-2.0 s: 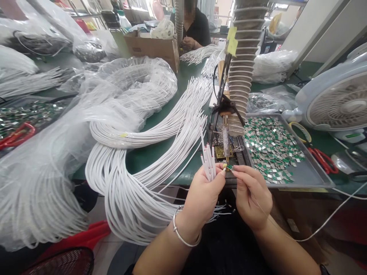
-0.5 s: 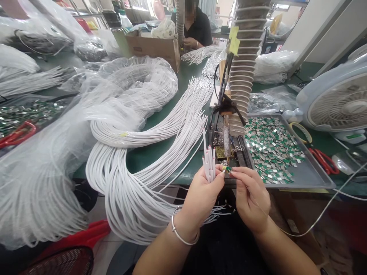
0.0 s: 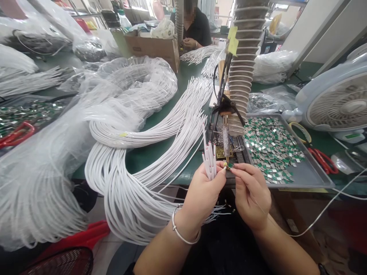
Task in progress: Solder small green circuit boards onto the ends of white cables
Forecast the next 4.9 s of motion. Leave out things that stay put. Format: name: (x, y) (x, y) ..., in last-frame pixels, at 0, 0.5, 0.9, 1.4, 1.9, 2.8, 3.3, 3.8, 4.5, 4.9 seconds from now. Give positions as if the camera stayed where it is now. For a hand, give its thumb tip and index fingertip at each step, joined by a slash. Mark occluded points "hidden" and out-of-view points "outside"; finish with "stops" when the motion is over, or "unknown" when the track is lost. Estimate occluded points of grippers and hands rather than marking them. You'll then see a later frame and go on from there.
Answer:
bunch of white cables: (210, 163) (210, 163) (210, 166) (215, 173) (212, 170) (213, 162) (212, 164) (216, 175) (203, 174) (203, 173)
silver solder wire: (302, 234) (302, 233) (304, 234) (315, 245) (308, 237) (302, 226) (303, 226) (305, 230) (348, 241) (334, 206)
small green circuit board: (230, 165) (230, 165) (228, 169) (231, 179) (228, 171) (227, 165) (227, 165) (229, 178) (231, 185) (231, 180)
left hand: (226, 169)/(223, 172) (225, 169)/(223, 175) (226, 172)/(224, 177) (227, 178)/(228, 181) (227, 175)/(226, 179) (224, 169)/(224, 170) (224, 170)/(224, 173) (225, 180)/(229, 183) (214, 185)/(214, 180) (215, 187)/(214, 180)
right hand: (238, 179)/(231, 171) (239, 178)/(230, 171) (242, 181)/(232, 174) (238, 181)/(233, 181) (242, 180)/(240, 168) (239, 176)/(232, 171) (238, 176)/(231, 171) (239, 184)/(231, 180) (269, 166)/(261, 162) (260, 157)/(254, 156)

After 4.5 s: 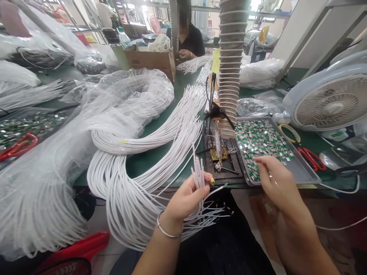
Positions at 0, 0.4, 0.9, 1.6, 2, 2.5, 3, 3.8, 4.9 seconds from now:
bunch of white cables: (199, 176) (199, 174) (197, 170) (205, 169) (205, 168) (205, 170) (204, 172) (206, 169) (206, 167)
silver solder wire: (330, 229) (321, 199) (310, 209) (298, 228) (302, 229) (295, 225) (294, 226) (297, 228) (287, 219)
small green circuit board: (225, 184) (225, 180) (226, 179) (233, 182) hidden hidden hidden hidden hidden
small green circuit board: hidden hidden hidden (232, 169) (227, 171) (222, 171) (220, 173) (223, 169) (223, 166)
left hand: (209, 185)/(210, 181) (210, 187)/(209, 181) (211, 176)/(208, 177) (217, 170)/(216, 175) (217, 170)/(217, 176) (219, 173)/(218, 173) (217, 175)/(217, 175) (220, 172)/(219, 174) (220, 170)/(219, 170)
right hand: (260, 166)/(253, 162) (253, 158)/(248, 157) (251, 159)/(250, 163) (240, 171)/(233, 169) (235, 174)/(229, 172) (227, 172)/(224, 173) (226, 175)/(223, 176) (238, 180)/(234, 175) (232, 176)/(225, 173)

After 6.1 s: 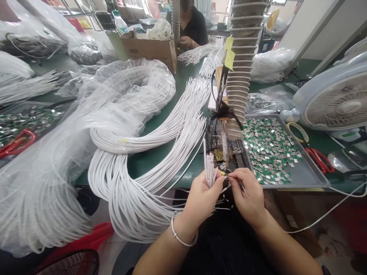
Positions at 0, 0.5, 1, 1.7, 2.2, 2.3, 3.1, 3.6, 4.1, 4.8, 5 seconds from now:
bunch of white cables: (210, 170) (211, 169) (212, 167) (211, 167) (211, 171) (213, 174) (212, 183) (208, 182) (204, 178) (212, 176) (213, 175)
silver solder wire: (304, 229) (300, 227) (296, 220) (297, 226) (297, 225) (298, 225) (338, 221) (333, 220) (316, 236) (310, 238) (307, 235)
small green circuit board: (227, 175) (226, 171) (227, 168) (226, 168) (225, 172) (226, 175) (232, 199) (233, 200) (230, 204) hidden hidden
small green circuit board: hidden hidden hidden hidden hidden hidden hidden hidden (253, 172) (236, 176) (231, 176)
left hand: (223, 176)/(222, 183) (225, 176)/(224, 179) (225, 172)/(223, 176) (225, 172)/(223, 176) (224, 176)/(223, 179) (225, 179)/(226, 184) (220, 198)/(224, 190) (221, 194)/(220, 191) (220, 182)/(217, 185) (227, 177)/(224, 180) (230, 180)/(225, 177)
right hand: (234, 178)/(228, 177) (240, 180)/(235, 170) (239, 180)/(232, 177) (237, 180)/(231, 176) (238, 183)/(230, 179) (238, 184)/(230, 180) (269, 161)/(264, 160) (268, 160)/(262, 157) (258, 173)/(254, 175) (242, 181)/(238, 177) (237, 180)/(234, 177)

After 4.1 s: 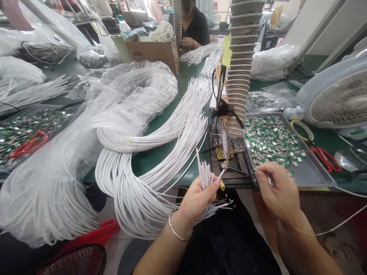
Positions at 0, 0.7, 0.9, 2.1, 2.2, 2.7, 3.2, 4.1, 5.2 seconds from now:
bunch of white cables: (205, 176) (213, 174) (214, 173) (209, 174) (208, 172) stops
silver solder wire: (318, 235) (312, 236) (309, 234) (303, 232) (301, 231) (297, 223) (297, 224) stops
small green circuit board: (255, 170) (237, 174) (232, 175) (228, 175) (227, 173) (227, 169) (228, 168) (231, 167) (228, 172)
left hand: (221, 180)/(218, 183) (228, 175)/(225, 178) (231, 177)/(227, 175) (227, 180)/(225, 177) (226, 178)/(223, 175) (229, 175)/(224, 177) (227, 174)/(226, 171) (225, 172)/(224, 177) (228, 177)/(226, 181)
right hand: (259, 172)/(256, 173) (243, 179)/(239, 175) (238, 178)/(235, 175) (237, 181)/(231, 175) (239, 184)/(232, 172) (241, 182)/(233, 179) (241, 180)/(233, 177) stops

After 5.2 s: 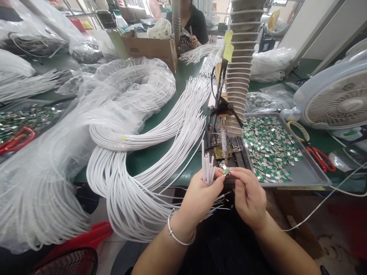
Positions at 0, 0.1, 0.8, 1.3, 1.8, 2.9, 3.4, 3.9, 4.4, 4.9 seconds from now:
bunch of white cables: (208, 170) (207, 169) (207, 165) (206, 165) (207, 166) (210, 178) (205, 174) (203, 172) (207, 171) (212, 173)
silver solder wire: (297, 226) (299, 228) (298, 222) (294, 219) (293, 219) (298, 226) (332, 221) (329, 212) (310, 227) (296, 221)
small green circuit board: (226, 172) (227, 171) (226, 166) (225, 166) (225, 165) (234, 184) (231, 199) (229, 197) (235, 199) hidden
small green circuit board: hidden hidden hidden hidden hidden hidden hidden hidden (243, 173) (229, 173)
left hand: (226, 177)/(225, 181) (226, 176)/(224, 181) (223, 170)/(222, 176) (223, 171)/(222, 176) (223, 170)/(222, 175) (223, 180)/(227, 186) (220, 181)/(218, 183) (217, 174)/(215, 178) (223, 172)/(218, 175) (227, 175)/(225, 179)
right hand: (238, 182)/(230, 174) (239, 182)/(232, 171) (237, 178)/(229, 173) (237, 177)/(228, 172) (237, 178)/(229, 173) (237, 186)/(229, 181) (263, 163)/(256, 159) (264, 157)/(257, 154) (249, 174)/(245, 172) (233, 175)/(232, 175)

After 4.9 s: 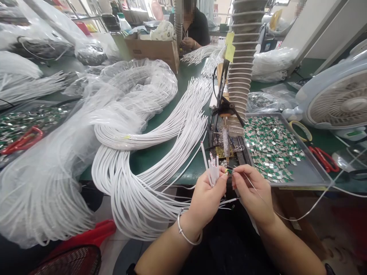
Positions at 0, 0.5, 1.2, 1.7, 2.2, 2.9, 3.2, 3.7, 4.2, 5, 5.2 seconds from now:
bunch of white cables: (213, 172) (209, 171) (211, 170) (210, 167) (211, 166) (210, 167) (211, 170) (211, 170) (212, 168) (209, 164) (209, 164)
silver solder wire: (298, 219) (307, 232) (296, 220) (291, 216) (294, 220) (292, 219) (297, 224) (298, 222) (303, 222) (302, 222) (303, 226)
small green circuit board: (231, 172) (227, 169) (228, 168) (230, 166) (231, 165) (229, 167) (230, 173) (229, 172) (230, 169) (228, 165) (228, 165)
left hand: (229, 173)/(227, 177) (226, 173)/(224, 175) (227, 171)/(226, 172) (226, 169)/(226, 169) (226, 170)/(227, 168) (227, 170)/(226, 170) (228, 175)/(224, 180) (228, 177)/(226, 181) (228, 173)/(226, 177) (225, 168)/(224, 173) (225, 169)/(224, 173)
right hand: (235, 174)/(233, 174) (244, 180)/(240, 165) (240, 181)/(233, 176) (239, 178)/(232, 173) (239, 176)/(233, 171) (238, 179)/(232, 172) (241, 177)/(233, 170) (240, 180)/(231, 173) (242, 178)/(235, 175) (239, 175)/(232, 172) (239, 175)/(233, 172)

